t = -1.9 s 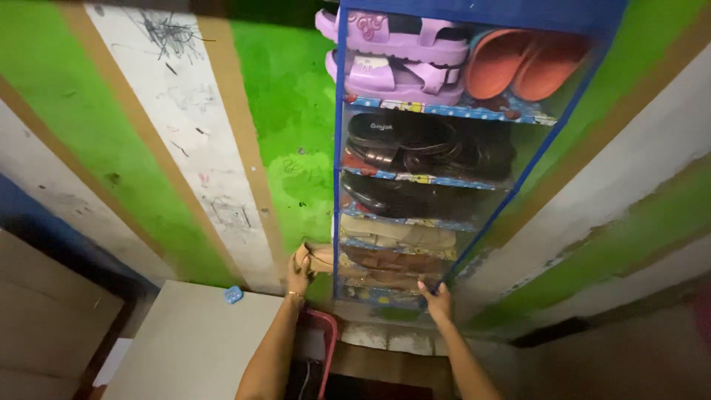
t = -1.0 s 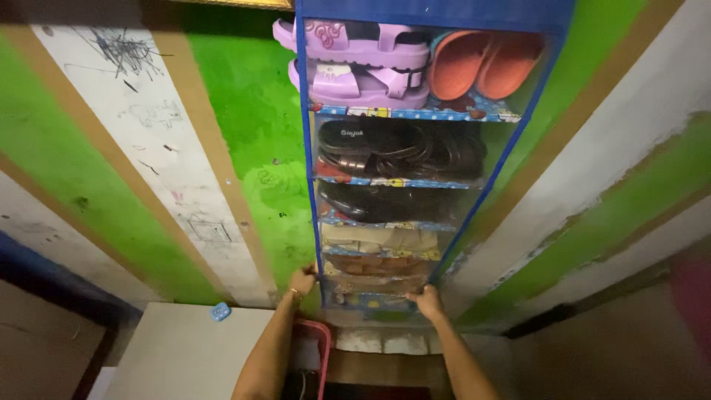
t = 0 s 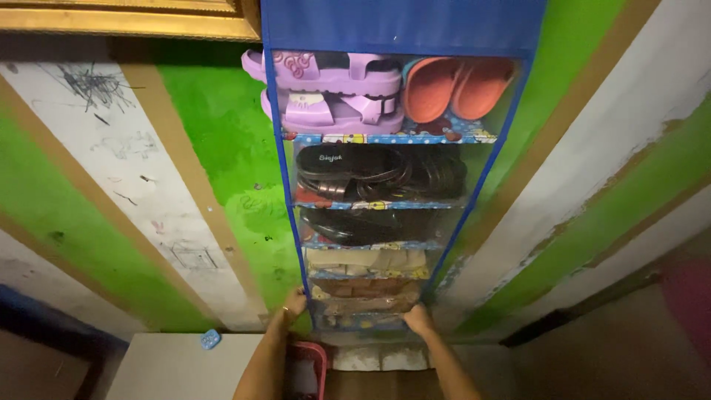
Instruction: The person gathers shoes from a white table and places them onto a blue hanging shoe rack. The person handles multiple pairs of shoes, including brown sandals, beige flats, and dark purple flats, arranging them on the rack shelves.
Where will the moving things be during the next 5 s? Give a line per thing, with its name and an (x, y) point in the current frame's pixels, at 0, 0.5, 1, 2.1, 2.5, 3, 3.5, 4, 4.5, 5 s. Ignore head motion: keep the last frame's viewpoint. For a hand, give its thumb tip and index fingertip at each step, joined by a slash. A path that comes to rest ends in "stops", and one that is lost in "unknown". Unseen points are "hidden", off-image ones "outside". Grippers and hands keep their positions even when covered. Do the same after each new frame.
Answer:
tan sandal: (362, 304) (364, 305) (355, 281) stops
left hand: (314, 292)/(322, 288) (313, 301)/(309, 297) (296, 278)/(300, 280) (294, 360)/(272, 348) outside outside outside outside outside outside
right hand: (404, 316)/(412, 317) (389, 312)/(416, 309) (391, 306)/(418, 308) (329, 346)/(356, 320) (242, 396)/(270, 359) outside outside outside outside outside

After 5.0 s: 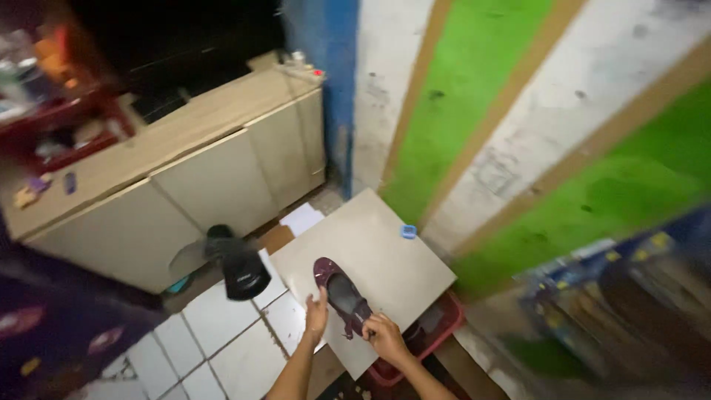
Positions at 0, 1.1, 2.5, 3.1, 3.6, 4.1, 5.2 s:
dark purple flat shoe: (342, 296) (552, 390) (554, 357) (547, 351) (548, 344) stops
left hand: (321, 289)/(312, 294) (531, 341)/(517, 349) (561, 340)/(533, 299) (564, 342)/(535, 299) (550, 342)/(530, 304) (435, 317)/(419, 295) (338, 310)/(327, 306)
right hand: (368, 336)/(366, 339) outside (637, 397)/(622, 391) (620, 396)/(603, 387) outside (488, 338)/(476, 342) (347, 315)/(346, 318)

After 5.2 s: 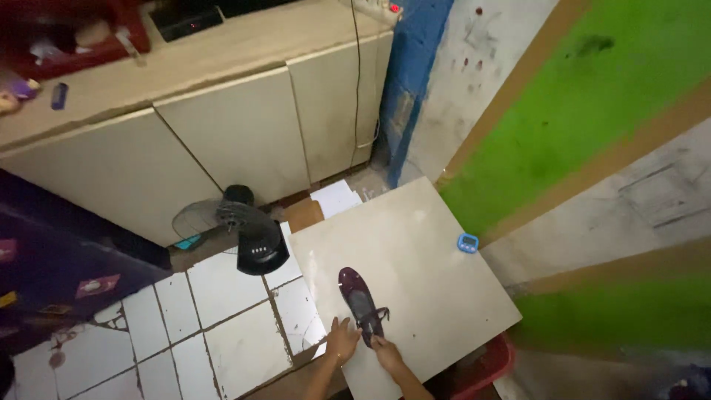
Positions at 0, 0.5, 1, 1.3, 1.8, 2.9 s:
dark purple flat shoe: (361, 304) (373, 307) (459, 319) (525, 345) (631, 365) outside
left hand: (362, 327)/(348, 315) (374, 337)/(360, 336) (430, 335)/(417, 323) (484, 336)/(470, 318) (557, 315)/(545, 306) (654, 379)/(657, 370)
right hand: (372, 334)/(369, 336) (382, 350)/(377, 346) (438, 373)/(435, 359) outside outside outside

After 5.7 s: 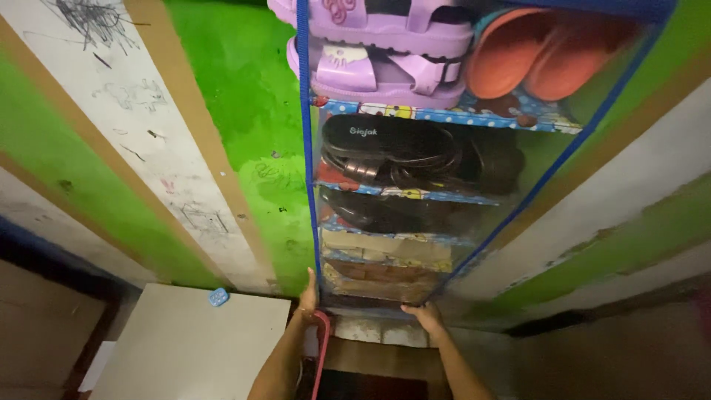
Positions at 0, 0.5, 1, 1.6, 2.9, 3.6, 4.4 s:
left hand: (313, 279)/(312, 260) (315, 261)/(314, 252) (313, 255)/(314, 246) (302, 243)/(321, 244) (328, 229)/(325, 225) (328, 230)/(324, 225) (336, 233)/(320, 209)
right hand: (400, 305)/(417, 300) (409, 286)/(419, 282) (406, 281)/(427, 285) (404, 284)/(415, 288) (422, 241)/(430, 248) (427, 245)/(434, 246) (453, 225)/(451, 222)

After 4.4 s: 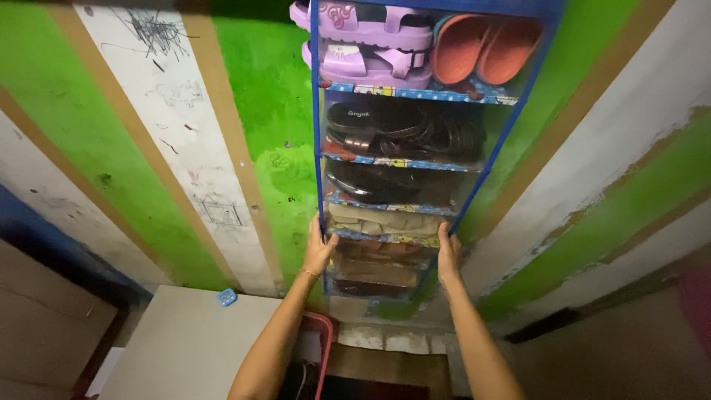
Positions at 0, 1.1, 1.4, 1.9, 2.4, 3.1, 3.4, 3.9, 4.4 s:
left hand: (338, 232)/(323, 212) (325, 223)/(322, 208) (320, 183)/(306, 158) (332, 162)/(328, 169) (331, 144)/(321, 116) (342, 151)/(322, 117) (342, 145)/(316, 114) (343, 152)/(326, 119) (335, 141)/(320, 108)
right hand: (446, 226)/(445, 226) (441, 223)/(441, 225) (467, 197)/(478, 191) (449, 188)/(458, 183) (486, 161)/(500, 143) (469, 145)/(482, 132) (468, 147)/(487, 139) (469, 144)/(483, 130) (475, 144)/(489, 130)

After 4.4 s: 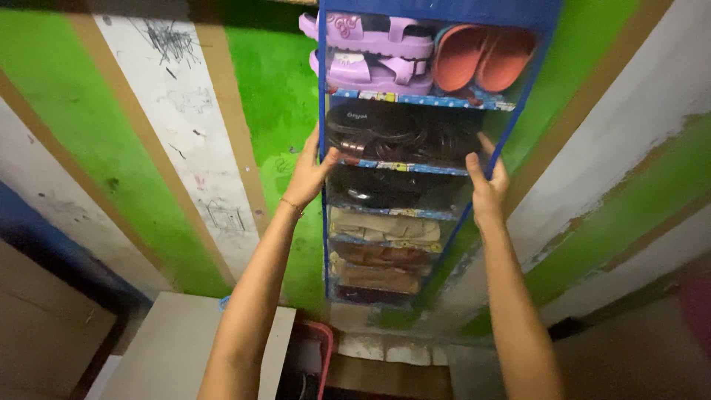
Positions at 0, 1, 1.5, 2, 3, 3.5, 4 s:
left hand: (340, 147)/(325, 116) (333, 67)/(296, 23) (329, 118)/(316, 97) (328, 184)/(322, 173) (348, 169)/(339, 167) (315, 208)/(326, 204) (329, 221)/(331, 212)
right hand: (475, 150)/(489, 137) (499, 100)/(536, 73) (484, 121)/(523, 109) (465, 183)/(474, 190) (447, 189)/(454, 183) (472, 221)/(469, 215) (430, 227)/(428, 226)

